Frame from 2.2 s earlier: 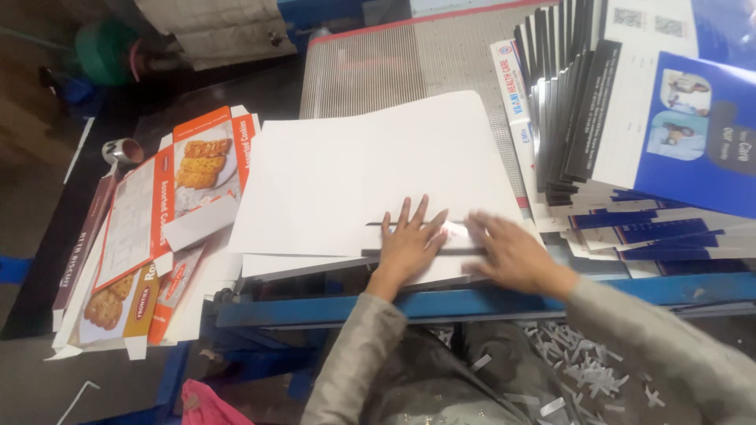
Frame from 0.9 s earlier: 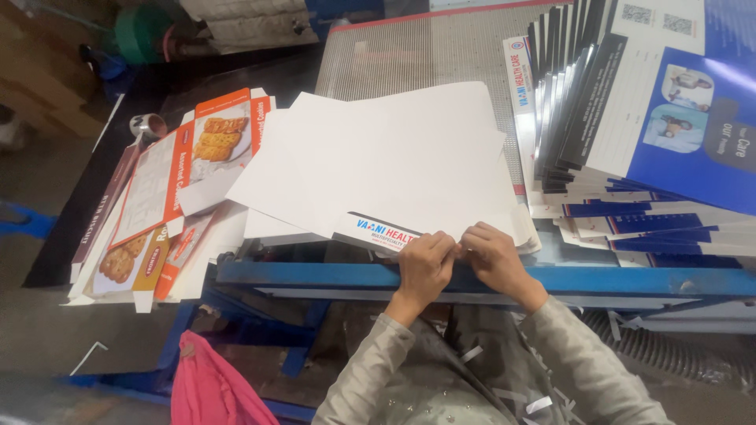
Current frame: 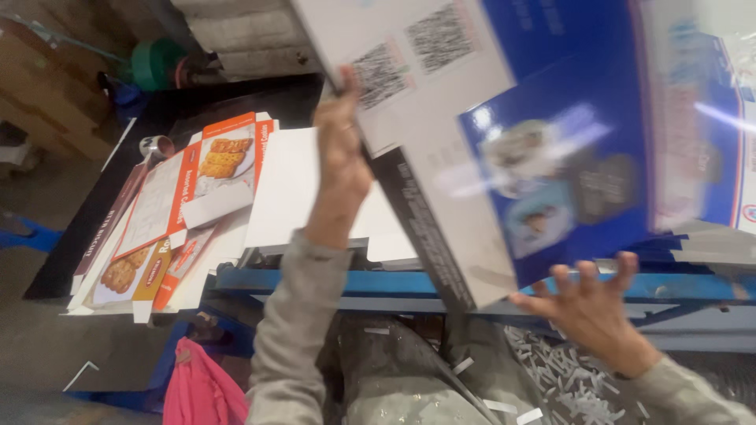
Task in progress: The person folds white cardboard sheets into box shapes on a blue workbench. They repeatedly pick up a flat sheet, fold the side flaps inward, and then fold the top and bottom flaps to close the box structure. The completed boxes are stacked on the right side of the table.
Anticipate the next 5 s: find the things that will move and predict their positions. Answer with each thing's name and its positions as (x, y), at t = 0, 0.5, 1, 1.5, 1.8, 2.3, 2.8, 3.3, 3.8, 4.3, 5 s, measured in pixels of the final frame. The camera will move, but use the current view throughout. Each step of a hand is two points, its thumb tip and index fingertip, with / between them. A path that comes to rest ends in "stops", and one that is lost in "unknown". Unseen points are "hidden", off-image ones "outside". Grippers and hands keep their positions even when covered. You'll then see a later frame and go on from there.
white and blue printed folder sheet: (502, 112) (687, 81) (659, 105) (575, 98) stops
white and blue printed folder sheet: (295, 195) (295, 195) (295, 195) (295, 195) (365, 164) (346, 165) (340, 164) (337, 158) (335, 154) (337, 152) (341, 149)
left hand: (339, 77)/(374, 86) (437, 200)/(413, 142) (407, 199)/(391, 156) (402, 219)/(390, 183) (407, 222)/(396, 190) (408, 222)/(400, 196) (422, 223)/(417, 201) (431, 219)/(427, 204) (421, 223)/(423, 215) (421, 220)/(422, 212) (419, 226)/(423, 220)
right hand: (519, 286)/(520, 297) (645, 171)/(639, 148) (614, 180)/(605, 158) (527, 220)/(521, 188) (503, 241)/(496, 227) (476, 238)/(474, 230) (461, 236)/(454, 229) (433, 215)/(429, 212) (425, 216)/(422, 208) (427, 217)/(421, 209) (429, 225)/(427, 215)

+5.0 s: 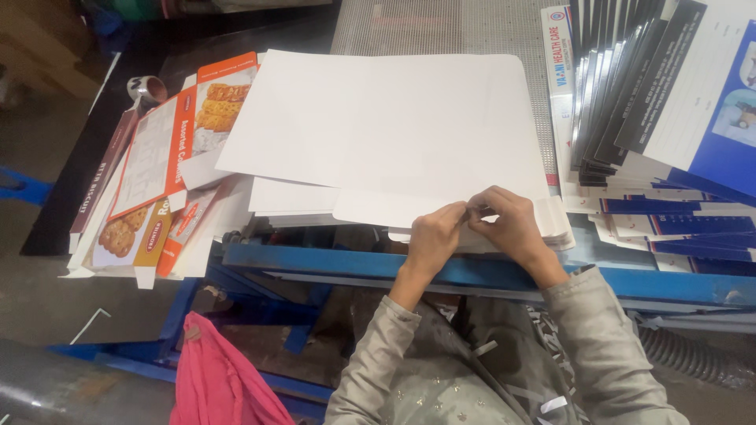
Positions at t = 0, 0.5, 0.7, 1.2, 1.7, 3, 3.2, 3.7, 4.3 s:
white and blue printed folder sheet: (380, 132) (382, 132) (379, 134) (379, 131) (383, 135) (375, 140) (377, 146) (381, 131) (390, 120)
left hand: (460, 215)/(466, 208) (462, 209)/(465, 198) (459, 206)/(461, 196) (460, 211)/(465, 199) (461, 207)/(462, 195) (465, 202)/(465, 195) (473, 200)/(472, 194) (479, 169)/(463, 140) (478, 167)/(472, 128)
right hand: (472, 214)/(471, 203) (474, 202)/(473, 192) (472, 202)/(470, 193) (468, 205)/(468, 198) (468, 207)/(467, 198) (494, 208)/(493, 198) (482, 200)/(484, 190) (506, 178)/(511, 176) (432, 182)/(429, 147)

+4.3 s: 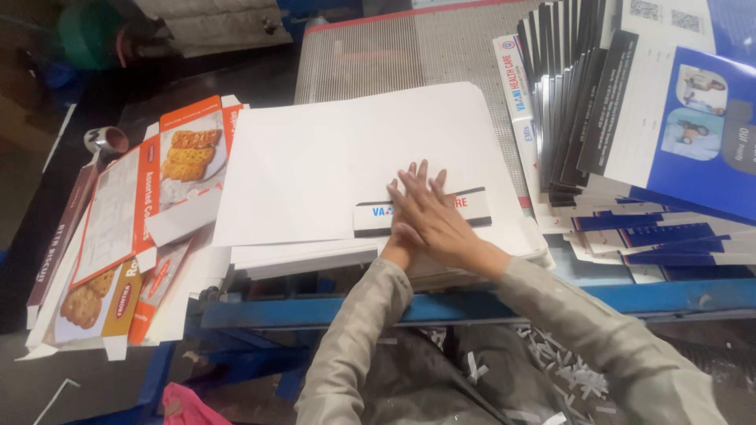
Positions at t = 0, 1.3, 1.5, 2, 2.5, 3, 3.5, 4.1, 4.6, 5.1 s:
white and blue printed folder sheet: (363, 168) (358, 169) (361, 168) (381, 187) (385, 178) (383, 176) (458, 221) (730, 121) (728, 91) (696, 98)
left hand: (454, 200)/(445, 163) (419, 195)/(411, 170) (418, 194)/(411, 169) (440, 263)/(428, 234) (465, 269)/(455, 263) (452, 261)/(444, 266) (351, 252)/(361, 237) (494, 80)/(520, 39) (482, 282)/(453, 231) (472, 284)/(443, 239)
right hand: (411, 222)/(404, 186) (424, 190)/(431, 144) (431, 211)/(441, 171) (467, 268)/(462, 262) (463, 268)/(459, 256) (455, 270)/(466, 266) (545, 257)/(569, 241) (657, 253)/(659, 231) (680, 184)/(666, 158) (600, 242)/(591, 196)

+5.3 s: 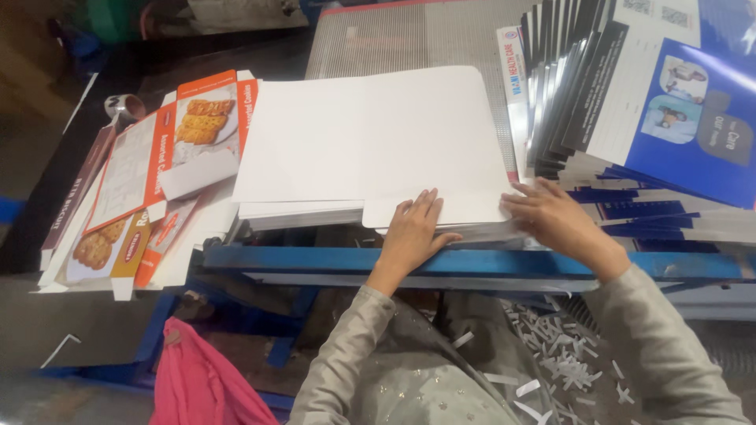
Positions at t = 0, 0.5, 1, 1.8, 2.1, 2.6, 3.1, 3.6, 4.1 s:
white and blue printed folder sheet: (369, 142) (365, 148) (369, 141) (369, 133) (365, 131) (362, 130) (351, 136) (365, 134) (363, 128)
left hand: (459, 240)/(436, 200) (464, 242)/(442, 205) (452, 197)/(451, 193) (448, 196)/(450, 190) (446, 197)/(453, 186) (444, 200)/(451, 190) (435, 194)/(435, 190) (445, 183)/(436, 170) (448, 162)/(426, 135)
right hand: (511, 227)/(498, 203) (503, 204)/(499, 203) (462, 194)/(459, 184) (467, 185)/(462, 178) (454, 192)/(455, 185) (452, 193)/(458, 188) (514, 226)/(508, 216) (458, 195)/(464, 192) (472, 178)/(480, 184)

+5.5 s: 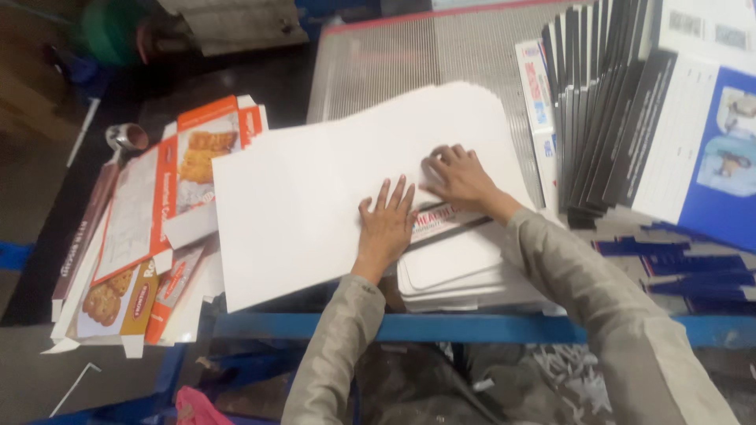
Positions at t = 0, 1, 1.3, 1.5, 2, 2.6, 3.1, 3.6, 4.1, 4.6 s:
white and blue printed folder sheet: (352, 195) (372, 176) (368, 172) (370, 172) (396, 170) (404, 162) (391, 163) (390, 158) (407, 162) (407, 163)
left hand: (415, 212)/(411, 186) (409, 202)/(400, 175) (480, 210)/(459, 180) (476, 212)/(460, 183) (485, 228)/(475, 194) (505, 246)/(479, 205) (496, 259)/(469, 201) (480, 258)/(458, 209) (482, 249)/(459, 216) (470, 239)/(465, 231)
right hand: (424, 186)/(428, 161) (480, 198)/(473, 186) (482, 203)/(480, 192) (483, 201)/(485, 193) (491, 229)/(493, 214) (498, 209)/(491, 201) (503, 224)/(486, 207) (482, 230)/(478, 223) (487, 219)/(480, 216) (482, 227)/(480, 221)

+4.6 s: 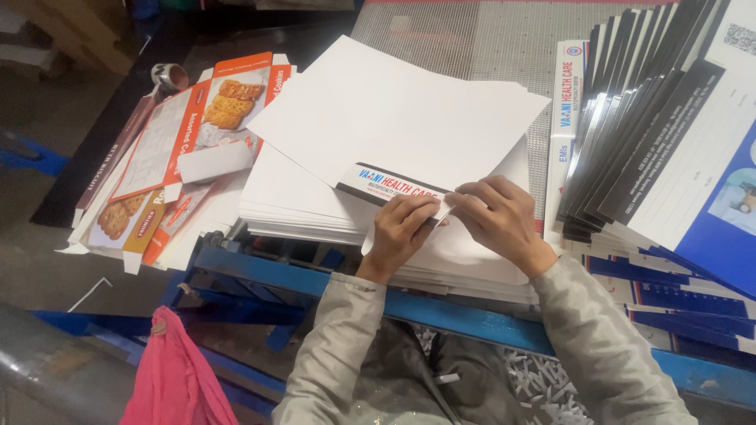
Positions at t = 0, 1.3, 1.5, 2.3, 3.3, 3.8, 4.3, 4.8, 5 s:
white and blue printed folder sheet: (396, 130) (394, 127) (393, 130) (690, 21) (733, 126) stops
white and blue printed folder sheet: (289, 191) (289, 191) (289, 191) (289, 191) (395, 146) (367, 189) (317, 172) (322, 134) (320, 125)
left hand: (443, 218)/(437, 207) (438, 211)/(433, 212) (439, 218)/(435, 208) outside (525, 151)/(502, 104) (405, 297)/(383, 232) (459, 196)/(453, 193) (461, 204)/(458, 197) (456, 207)/(459, 200)
right hand: (454, 205)/(451, 197) (443, 218)/(449, 214) (450, 218)/(454, 212) (457, 196)/(464, 199) (450, 203)/(459, 178) (479, 333)/(451, 261) (470, 197)/(464, 183) (464, 198)/(462, 189) (467, 197)/(466, 190)

